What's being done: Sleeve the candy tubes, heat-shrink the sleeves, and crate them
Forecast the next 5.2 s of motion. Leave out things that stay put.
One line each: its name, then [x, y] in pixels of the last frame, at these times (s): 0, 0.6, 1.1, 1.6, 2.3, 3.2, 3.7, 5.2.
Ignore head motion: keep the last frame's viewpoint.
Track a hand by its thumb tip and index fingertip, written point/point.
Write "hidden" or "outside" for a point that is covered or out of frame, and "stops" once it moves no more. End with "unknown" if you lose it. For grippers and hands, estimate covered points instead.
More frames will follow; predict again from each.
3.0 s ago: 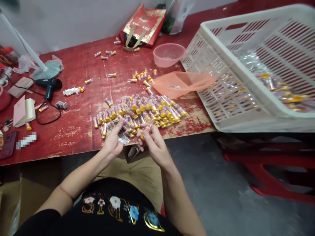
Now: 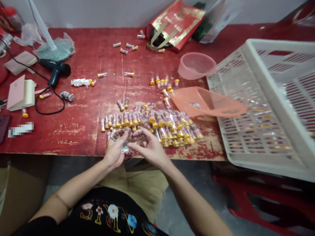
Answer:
bunch of printed shrink sleeves: [121, 140] [137, 157] [137, 152] [143, 153] [141, 155] [131, 144] [99, 136] [128, 148]
yellow-capped candy tube: [142, 140] [159, 154] [162, 167] [158, 161] [154, 159] [144, 144] [133, 105] [135, 102]
yellow-capped candy tube: [129, 74] [129, 74] [129, 74] [129, 74] [129, 74] [129, 74] [129, 74] [166, 151]
left hand: [130, 131]/[127, 130] [152, 149]/[140, 148] [149, 140]/[138, 142] [163, 153]/[149, 149] [161, 162]/[147, 143] [149, 146]/[138, 133] [103, 127]/[103, 123] [142, 140]/[134, 138]
right hand: [130, 143]/[136, 138] [151, 150]/[152, 148] [157, 168]/[169, 158] [158, 177]/[168, 160] [161, 170]/[165, 169] [154, 155]/[155, 153] [133, 104]/[132, 104] [142, 139]/[142, 144]

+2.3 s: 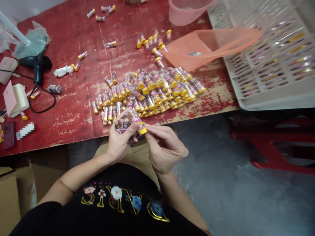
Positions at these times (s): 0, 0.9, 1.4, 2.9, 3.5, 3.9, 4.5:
bunch of printed shrink sleeves: [124, 123] [115, 116] [89, 120] [108, 119] [118, 121] [120, 124] [123, 121]
yellow-capped candy tube: [138, 124] [127, 112] [119, 81] [121, 77] stops
yellow-capped candy tube: [111, 45] [111, 45] [111, 45] [135, 105] [145, 123] [141, 121] [137, 118]
left hand: [140, 123]/[130, 111] [126, 111]/[122, 105] [90, 110]/[90, 107] [113, 105]/[114, 109] [126, 102]/[121, 109] [133, 106]/[127, 113] [143, 123]/[129, 104]
right hand: [145, 131]/[145, 128] [137, 120]/[135, 117] [119, 80]/[118, 81] [114, 105]/[122, 112] [140, 128]/[145, 119] [145, 131]/[148, 115] [145, 128]/[145, 114]

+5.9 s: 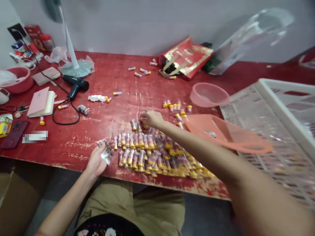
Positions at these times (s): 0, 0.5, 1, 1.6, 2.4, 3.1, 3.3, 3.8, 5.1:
bunch of printed shrink sleeves: [104, 151] [102, 134] [120, 154] [148, 172] [154, 180] [160, 181] [163, 180] [167, 187] [105, 147]
yellow-capped candy tube: [143, 119] [145, 111] stops
yellow-capped candy tube: [117, 94] [117, 96] [149, 159] [205, 207] [223, 220] [216, 230] [223, 235] [219, 223] [137, 115]
left hand: [108, 140]/[108, 137] [107, 127]/[105, 129] [131, 144]/[127, 144] [167, 161]/[153, 154] [173, 165]/[163, 169] [192, 187]/[168, 177] [197, 196]/[171, 181] [202, 209]/[178, 179] [110, 138]/[110, 136]
right hand: [143, 115]/[142, 116] [116, 103]/[116, 100] [131, 155]/[135, 153] [176, 186]/[171, 173] [200, 204]/[211, 201] [188, 213]/[215, 210] [188, 215]/[202, 210] [191, 206]/[210, 214] [136, 111]/[136, 114]

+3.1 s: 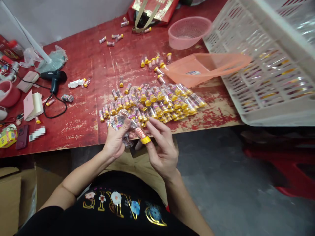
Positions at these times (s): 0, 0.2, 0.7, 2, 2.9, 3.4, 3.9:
bunch of printed shrink sleeves: [119, 125] [120, 123] [124, 127] [89, 124] [103, 118] [163, 132] [145, 135]
yellow-capped candy tube: [140, 133] [141, 134] [141, 127] [112, 87] [118, 85] [121, 84] [121, 84]
yellow-capped candy tube: [82, 85] [82, 85] [82, 85] [82, 85] [118, 107] [224, 133] [216, 152]
left hand: [135, 117]/[130, 122] [138, 121]/[131, 123] [143, 129]/[136, 119] [91, 115]/[91, 114] [105, 105]/[107, 109] [174, 116]/[155, 121] [160, 118]/[148, 126]
right hand: [146, 141]/[149, 125] [146, 141]/[139, 129] [146, 134]/[146, 129] [112, 85]/[113, 88] [112, 109]/[113, 110] [177, 119]/[177, 115] [220, 156]/[213, 145]

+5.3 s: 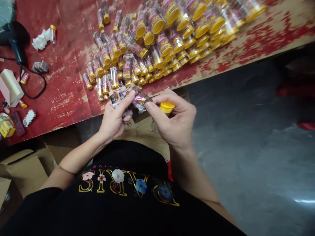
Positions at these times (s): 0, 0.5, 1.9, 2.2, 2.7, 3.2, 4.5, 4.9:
bunch of printed shrink sleeves: [120, 100] [121, 107] [102, 92] [76, 85] [58, 96] [58, 92] [96, 90] [99, 91]
yellow-capped candy tube: [165, 107] [169, 107] [115, 83] [73, 12] [76, 48] stops
yellow-capped candy tube: [53, 35] [53, 35] [53, 35] [53, 35] [48, 47] [63, 68] [143, 92] [143, 96]
left hand: [136, 91]/[134, 93] [132, 90]/[133, 91] [121, 82]/[118, 86] [74, 66]/[79, 66] [53, 86]/[53, 86] [49, 77]/[61, 82] [101, 61]/[103, 76] [106, 65]/[108, 78]
right hand: [146, 102]/[150, 109] [187, 108]/[179, 101] [131, 94]/[126, 85] [73, 9]/[74, 12] [57, 48]/[53, 50] [55, 79]/[67, 79] [138, 83]/[133, 80] [129, 99]/[132, 88]

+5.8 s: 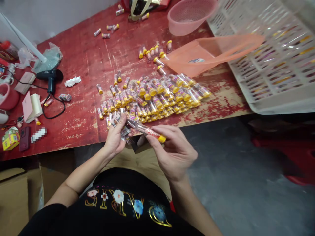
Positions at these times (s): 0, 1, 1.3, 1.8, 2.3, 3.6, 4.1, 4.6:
bunch of printed shrink sleeves: [120, 125] [119, 124] [119, 123] [124, 125] [122, 122] [87, 103] [84, 117] [87, 111]
yellow-capped candy tube: [152, 133] [156, 134] [161, 135] [160, 132] [143, 129] [95, 96] [104, 96] [104, 96]
left hand: [130, 112]/[126, 119] [131, 116]/[124, 119] [132, 116]/[124, 121] [136, 118]/[130, 123] [140, 122]/[131, 122] [90, 92]/[93, 95] [85, 109]/[83, 108] [90, 102]/[91, 104]
right hand: [148, 136]/[152, 128] [143, 126]/[144, 133] [185, 118]/[166, 128] [184, 132]/[173, 135] [149, 139]/[149, 122] [97, 95]/[96, 93] [109, 65]/[112, 63] [108, 59]/[113, 62]

